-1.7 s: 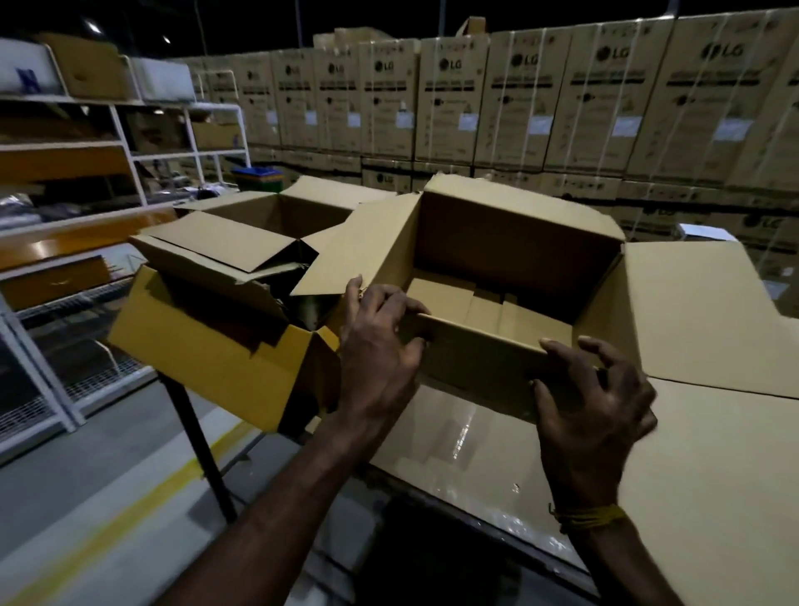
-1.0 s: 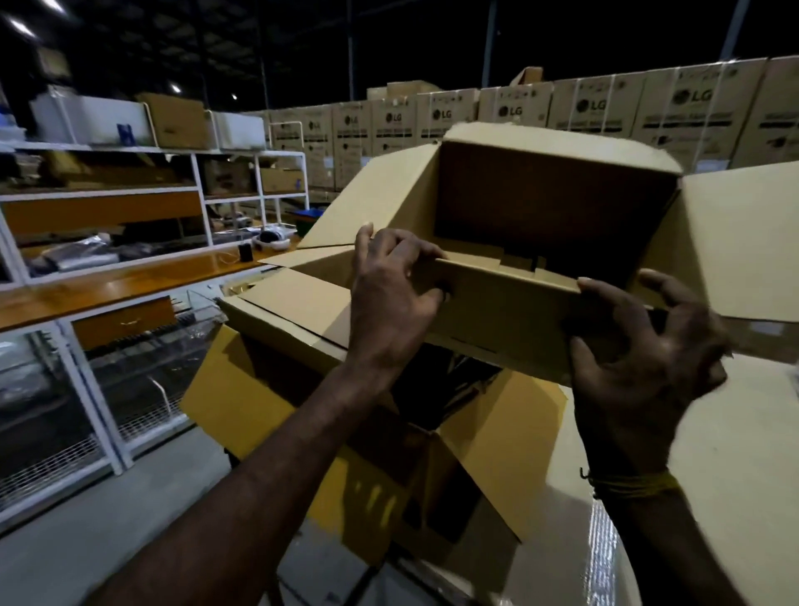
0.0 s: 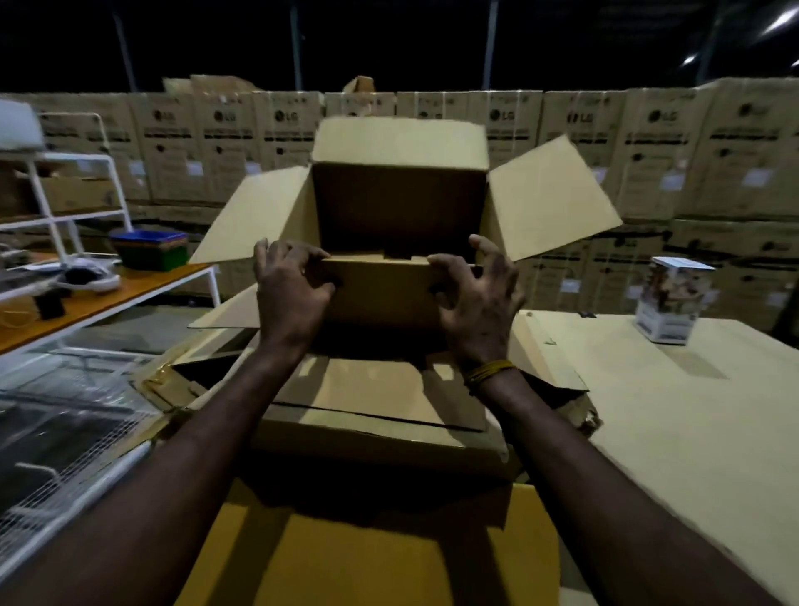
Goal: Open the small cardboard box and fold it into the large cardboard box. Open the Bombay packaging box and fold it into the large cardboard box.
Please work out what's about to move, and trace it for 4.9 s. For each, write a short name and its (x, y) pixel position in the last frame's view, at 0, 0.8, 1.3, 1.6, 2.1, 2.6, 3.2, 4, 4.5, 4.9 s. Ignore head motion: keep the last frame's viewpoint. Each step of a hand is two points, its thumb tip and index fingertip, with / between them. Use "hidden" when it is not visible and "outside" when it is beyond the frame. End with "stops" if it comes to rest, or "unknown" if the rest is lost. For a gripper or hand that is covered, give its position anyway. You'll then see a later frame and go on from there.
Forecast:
small brown cardboard box: (397, 250) (382, 286) (388, 325) (391, 312) (393, 305) (382, 328) (382, 328) (382, 328) hidden hidden
left hand: (332, 287)/(327, 258) (311, 276)/(307, 273) (330, 316)/(315, 329) (344, 304)/(323, 330) (350, 283)/(322, 318) (355, 321)/(331, 352) (460, 360)/(454, 325) outside/(775, 404) outside outside/(789, 369)
right hand: (441, 298)/(438, 260) (402, 292)/(408, 260) (406, 334)/(420, 327) (409, 313)/(424, 321) (429, 304)/(440, 338) (428, 344)/(439, 353) (480, 364)/(485, 342) outside outside outside

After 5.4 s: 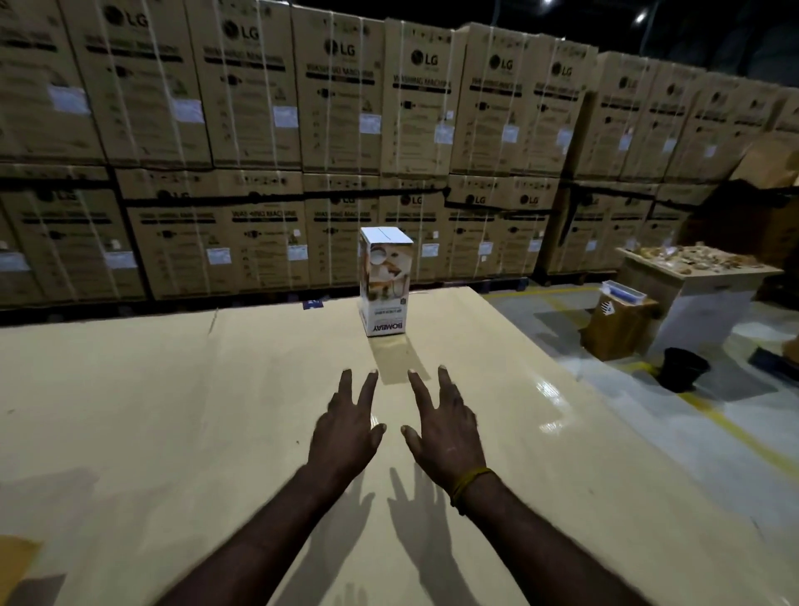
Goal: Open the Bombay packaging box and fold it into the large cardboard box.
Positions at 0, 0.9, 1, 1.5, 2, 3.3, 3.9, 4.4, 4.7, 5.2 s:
printed Bombay packaging box: (385, 281) (385, 281) (387, 283) (383, 294) (389, 412) (388, 526) (374, 496) (373, 504) (369, 504) (368, 509)
left hand: (384, 419)/(370, 366) (383, 269)/(384, 238) (383, 266)/(382, 236) (381, 279)/(378, 250) (390, 399)/(376, 359) (364, 504)/(327, 452) (341, 450)/(336, 417) (384, 458)/(335, 415) (367, 478)/(341, 411) (318, 428)/(312, 372)
right hand: (404, 423)/(418, 367) (400, 272)/(405, 240) (396, 269)/(403, 237) (395, 281)/(401, 246) (400, 392)/(417, 339) (409, 502)/(440, 422) (369, 501)/(380, 421) (401, 434)/(393, 390) (442, 407)/(427, 380) (422, 453)/(445, 467)

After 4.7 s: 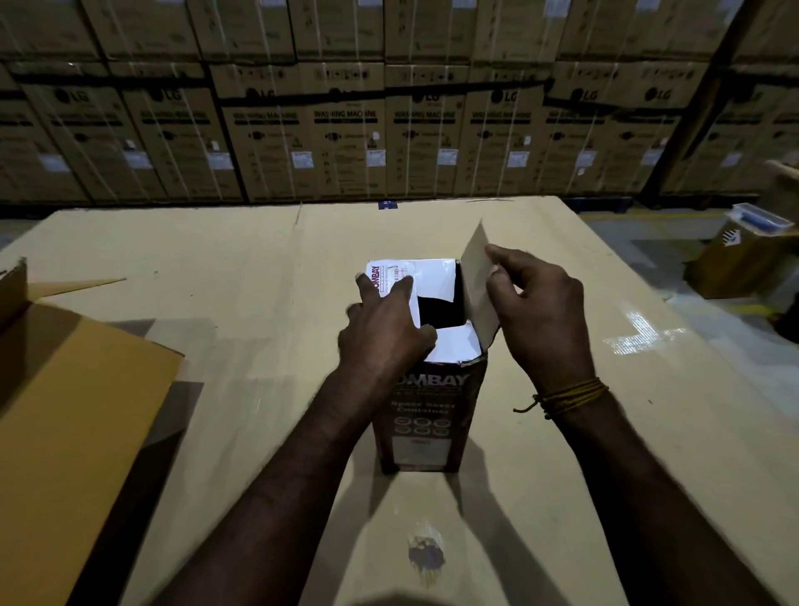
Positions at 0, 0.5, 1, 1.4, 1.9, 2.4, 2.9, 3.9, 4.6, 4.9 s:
printed Bombay packaging box: (424, 365) (423, 368) (417, 368) (421, 369) (423, 371) (424, 375) (423, 370) (430, 359) (426, 371) (409, 383)
left hand: (424, 331)/(405, 276) (384, 277)/(381, 232) (325, 307)/(335, 287) (361, 320)/(377, 292) (371, 317)/(390, 303) (400, 342)/(399, 303) (398, 335)/(430, 304) (424, 299)/(418, 248) (394, 360)/(400, 329) (378, 391)/(387, 367)
right hand: (500, 271)/(489, 248) (476, 316)/(496, 332) (424, 333)/(430, 298) (409, 342)/(417, 298) (432, 333)/(432, 293) (442, 367)/(438, 361) (416, 371)/(423, 324) (438, 366)/(438, 334) (449, 367)/(459, 321) (439, 396)/(448, 361)

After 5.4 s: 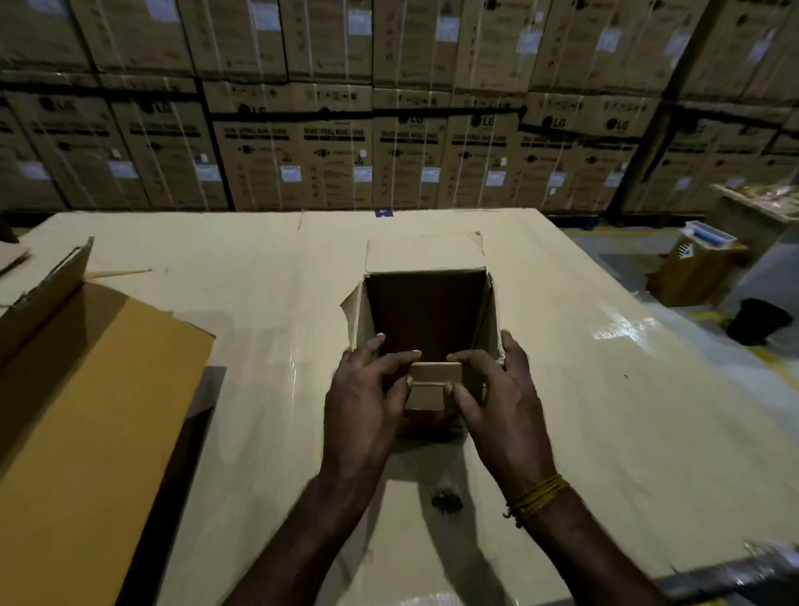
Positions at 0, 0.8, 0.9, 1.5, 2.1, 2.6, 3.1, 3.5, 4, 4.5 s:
printed Bombay packaging box: (424, 350) outside outside hidden hidden hidden hidden hidden outside outside
left hand: (404, 379)/(416, 349) outside/(398, 576) outside unknown
right hand: (456, 386)/(453, 357) outside/(460, 579) outside unknown

